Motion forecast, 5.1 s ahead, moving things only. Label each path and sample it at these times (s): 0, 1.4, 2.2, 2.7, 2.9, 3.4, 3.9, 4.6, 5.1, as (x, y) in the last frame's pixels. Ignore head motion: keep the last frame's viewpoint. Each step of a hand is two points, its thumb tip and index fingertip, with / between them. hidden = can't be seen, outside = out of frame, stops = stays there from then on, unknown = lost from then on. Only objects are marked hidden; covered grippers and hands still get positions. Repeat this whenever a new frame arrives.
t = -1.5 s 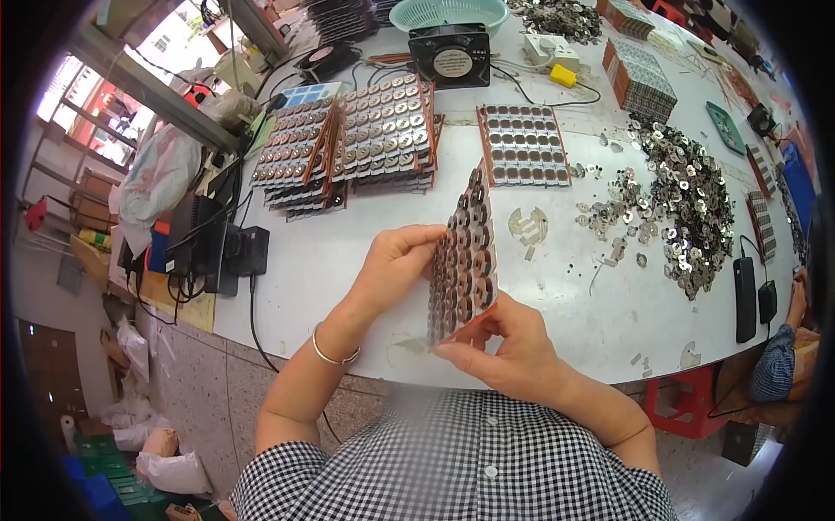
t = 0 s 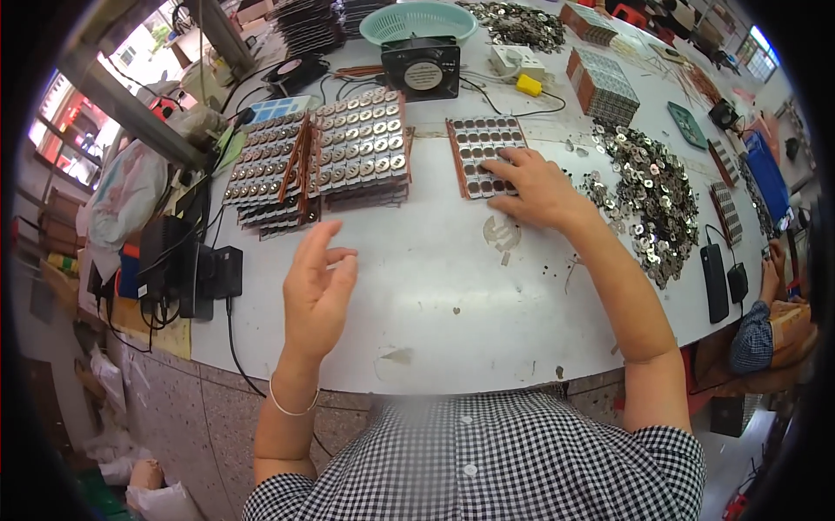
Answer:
circuit board with round pads: (489, 156) (490, 298) (488, 297) (448, 235) (412, 235) (359, 241) (363, 256) (360, 245) (341, 240)
small bunch of metal clips: hidden (577, 167) (574, 235) (583, 239) (580, 228) hidden hidden (585, 235) (585, 235)
left hand: (346, 261)/(330, 220) (488, 360)/(488, 294) (487, 355)/(484, 294) (372, 265)/(380, 255) (321, 264)/(323, 254) (271, 284)/(271, 272) (275, 294)/(276, 282) (268, 278)/(267, 264) (245, 281)/(239, 264)
right hand: (498, 203)/(487, 162) (552, 166)/(557, 142) (571, 191)/(573, 194) (575, 282)/(565, 269) (582, 259)/(574, 243) (559, 235)/(541, 219) (530, 201)/(516, 190) (605, 310)/(590, 304) (516, 224)/(493, 210)

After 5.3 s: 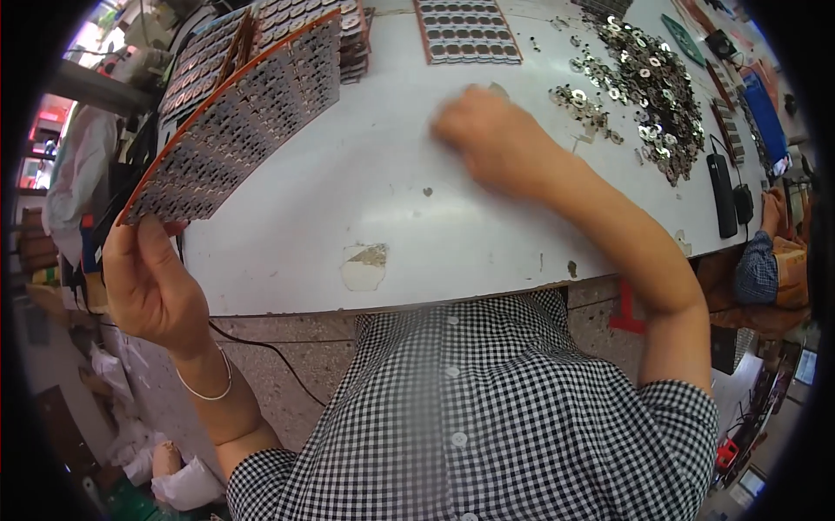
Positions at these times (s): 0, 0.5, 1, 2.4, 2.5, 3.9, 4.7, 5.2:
circuit board with round pads: (241, 128) (298, 116) (506, 178) (466, 211) (469, 213) (490, 214) stops
small bunch of metal clips: (584, 112) (584, 112) (584, 112) (572, 131) (571, 131) (576, 117) stops
round metal battery clip: hidden hidden hidden hidden hidden (568, 183) (535, 157) (534, 158)
left hand: (147, 224)/(136, 205) (185, 189)/(175, 167) (470, 270)/(485, 257) (486, 268)/(495, 201) (488, 269)/(498, 202) (520, 297)/(526, 213) (526, 299)/(527, 216) (526, 301)/(527, 217)
right hand: (473, 137)/(444, 132) (537, 324)/(532, 316) (602, 198)/(605, 173) (595, 117)/(597, 120) (589, 130)/(592, 127) (571, 183)/(567, 168) (534, 158)/(537, 155) (532, 168)/(538, 155)

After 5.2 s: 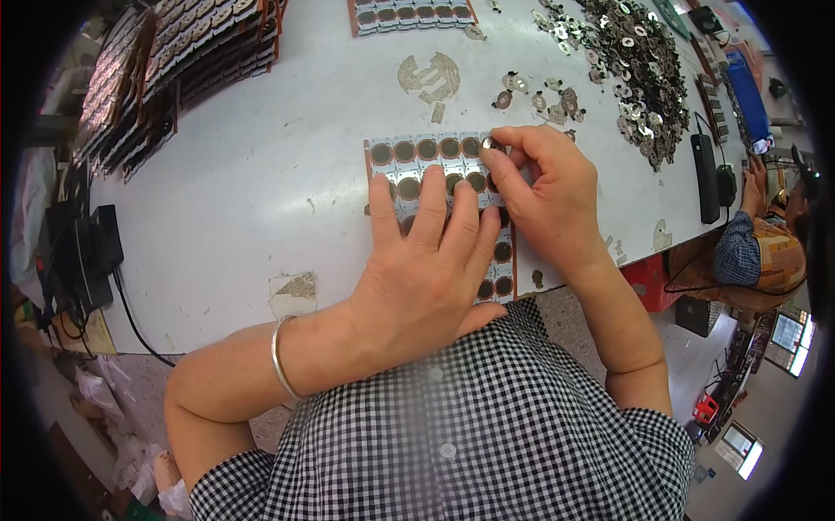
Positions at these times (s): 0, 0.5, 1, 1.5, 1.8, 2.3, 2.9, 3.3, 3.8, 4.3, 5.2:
round metal battery clip: (502, 99) (505, 99) (472, 145) (473, 145) (472, 146) (472, 145) (470, 147) (477, 148) stops
round metal battery clip: hidden hidden hidden hidden hidden hidden hidden hidden (514, 136) (512, 141) (459, 148)
right hand: (489, 156)/(496, 140) (516, 100)/(502, 78) (477, 139)/(474, 130) (478, 142)/(477, 133) (482, 151)/(483, 128) (478, 157)/(479, 131) (479, 159)/(478, 131) (517, 86)/(508, 68) (550, 104)/(537, 84) (536, 135)/(529, 110) (469, 139)/(459, 139)

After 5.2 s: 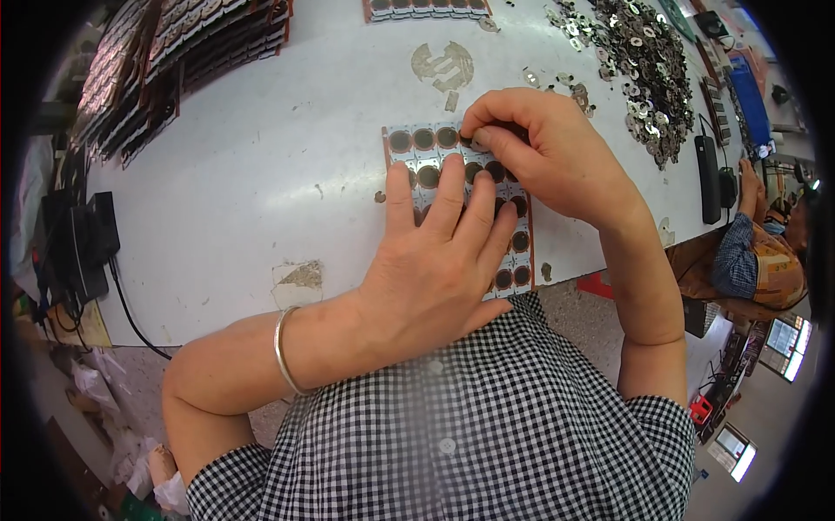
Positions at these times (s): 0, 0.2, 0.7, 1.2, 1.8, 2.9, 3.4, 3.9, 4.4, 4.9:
left hand: (494, 302)/(504, 214) (495, 302)/(507, 211) (492, 301)/(504, 217) (492, 302)/(500, 223) (489, 303)/(502, 222) (494, 300)/(509, 221) (494, 298)/(504, 232) (485, 304)/(500, 241) (484, 305)/(505, 233) (487, 303)/(504, 230)
right hand: (483, 129)/(472, 129) (477, 126)/(463, 118) (481, 145)/(481, 117) (477, 148)/(476, 122) (504, 132)/(499, 102) (459, 129)/(458, 123) (459, 147)/(458, 125) (543, 113)/(544, 89) (587, 144)/(584, 122) (561, 124)/(564, 114)

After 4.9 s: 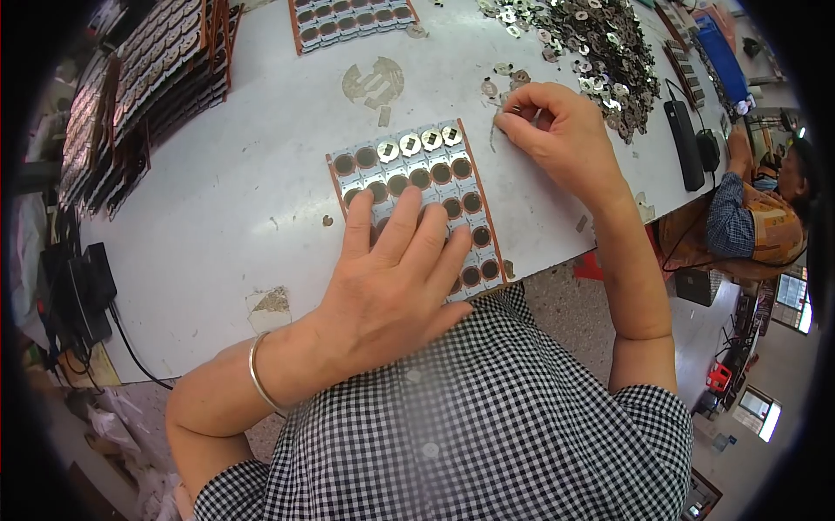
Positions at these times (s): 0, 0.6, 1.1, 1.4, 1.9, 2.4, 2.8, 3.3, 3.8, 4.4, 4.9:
round metal battery clip: (504, 120) (526, 87) (546, 101) (530, 114) (498, 115) (469, 121) (443, 150) (453, 157) (465, 102) hidden hidden
round metal battery clip: hidden (520, 99) (539, 105) (515, 115) (480, 115) (460, 126) (437, 149) (449, 161) (438, 122) (434, 87) (434, 87)
right hand: (510, 116)/(512, 105) (530, 87)/(517, 81) (559, 103)/(552, 96) (544, 110)/(530, 102) (515, 109)/(503, 99) (490, 119)/(473, 108) (461, 149)/(446, 131) (473, 153)/(452, 146) (479, 100)/(461, 86) (556, 166)/(556, 165) (559, 162)/(549, 141)

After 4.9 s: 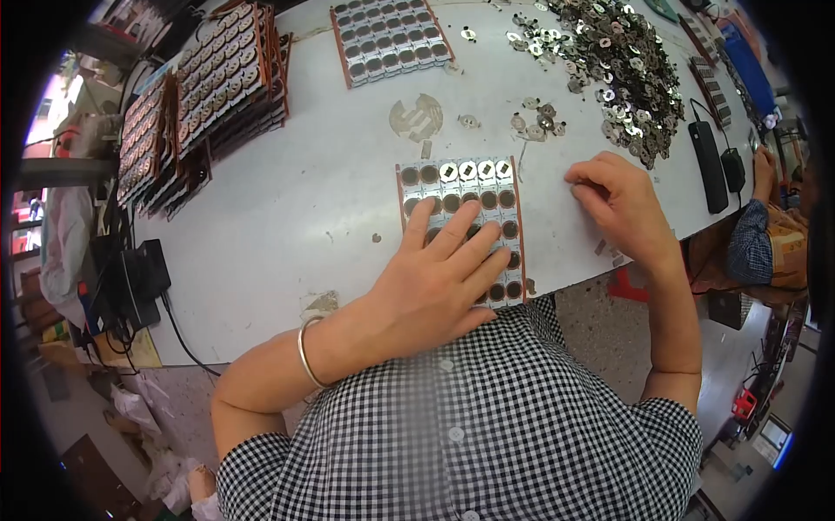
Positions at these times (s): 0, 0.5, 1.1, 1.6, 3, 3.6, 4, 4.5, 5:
round metal battery clip: hidden (480, 160) (437, 178) (437, 177) (435, 180) hidden hidden hidden hidden
round metal battery clip: (468, 122) (468, 122) hidden hidden (469, 118) (454, 147) (460, 162) (409, 186) (426, 182)
left hand: (481, 316)/(501, 256) (488, 322)/(508, 255) (497, 319)/(512, 259) (504, 316)/(511, 259) (489, 317)/(502, 265) (502, 300)/(504, 266) (490, 309)/(501, 268) (493, 303)/(499, 263) (517, 295)/(519, 256)
right hand: (582, 188)/(574, 168) (482, 155)/(481, 142) (437, 175)/(438, 170) (437, 173)/(435, 160) (497, 124)/(473, 105) (468, 145)/(465, 142) (462, 158)/(458, 152) (416, 185)/(418, 176) (437, 179)/(439, 169)

